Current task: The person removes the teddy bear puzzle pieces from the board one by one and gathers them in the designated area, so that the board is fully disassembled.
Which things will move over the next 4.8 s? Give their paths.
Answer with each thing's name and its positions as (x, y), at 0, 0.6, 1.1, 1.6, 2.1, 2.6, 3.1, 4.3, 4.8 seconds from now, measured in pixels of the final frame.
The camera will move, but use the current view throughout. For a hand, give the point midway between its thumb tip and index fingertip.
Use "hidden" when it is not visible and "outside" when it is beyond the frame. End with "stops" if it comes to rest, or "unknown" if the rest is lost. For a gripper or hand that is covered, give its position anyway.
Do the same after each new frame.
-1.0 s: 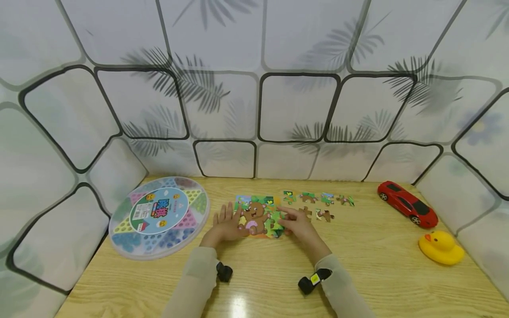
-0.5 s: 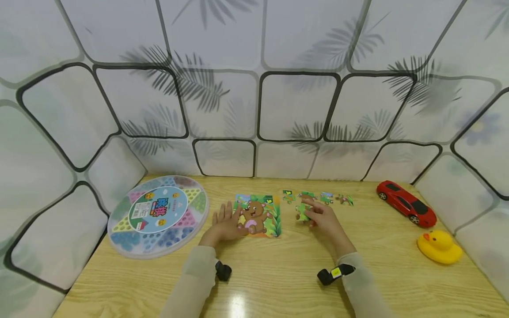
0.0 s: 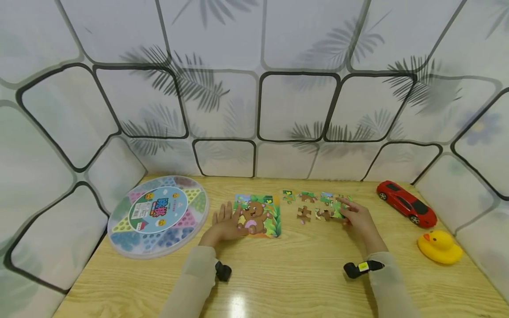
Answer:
right hand: (338, 203) (346, 208) (348, 208) (349, 207) (344, 204) (313, 204) (272, 216) (258, 225) (259, 226)

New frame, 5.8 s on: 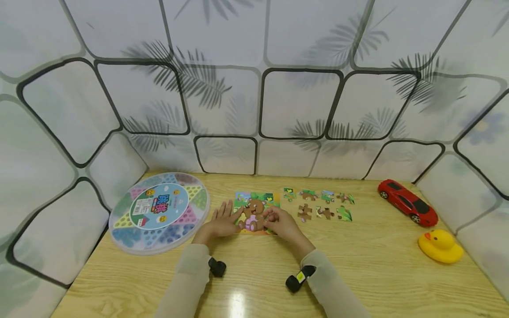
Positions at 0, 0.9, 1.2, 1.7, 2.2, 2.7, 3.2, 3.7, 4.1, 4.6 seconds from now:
pink and brown puzzle piece: (255, 222) (257, 220) (266, 219) (303, 210) (347, 208) (361, 213) stops
right hand: (263, 220) (266, 217) (274, 214) (310, 206) (354, 204) (368, 209) stops

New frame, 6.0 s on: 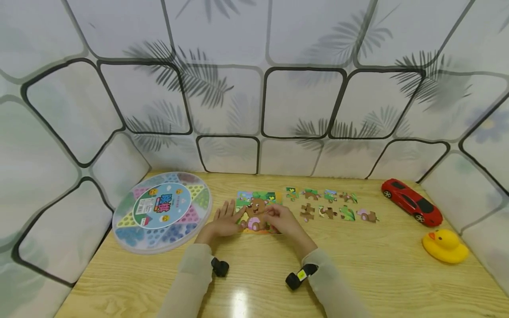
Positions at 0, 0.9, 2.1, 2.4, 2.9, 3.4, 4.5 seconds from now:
yellow, green and pink puzzle piece: (245, 220) (245, 220) (247, 223) (246, 221) (248, 221) (248, 220) (276, 213)
right hand: (263, 213) (250, 220) (250, 220) (250, 219) (251, 217) (252, 217) (281, 210)

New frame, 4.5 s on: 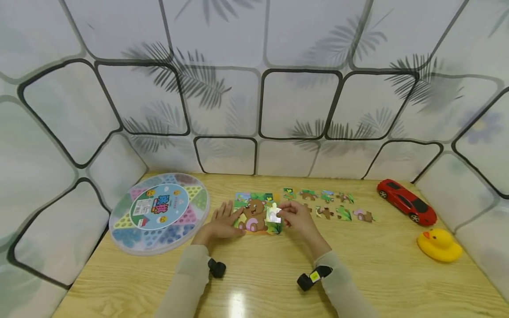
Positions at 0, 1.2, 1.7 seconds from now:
yellow, green and pink puzzle piece: (274, 214) (331, 228) (334, 230)
right hand: (278, 210) (334, 223) (336, 226)

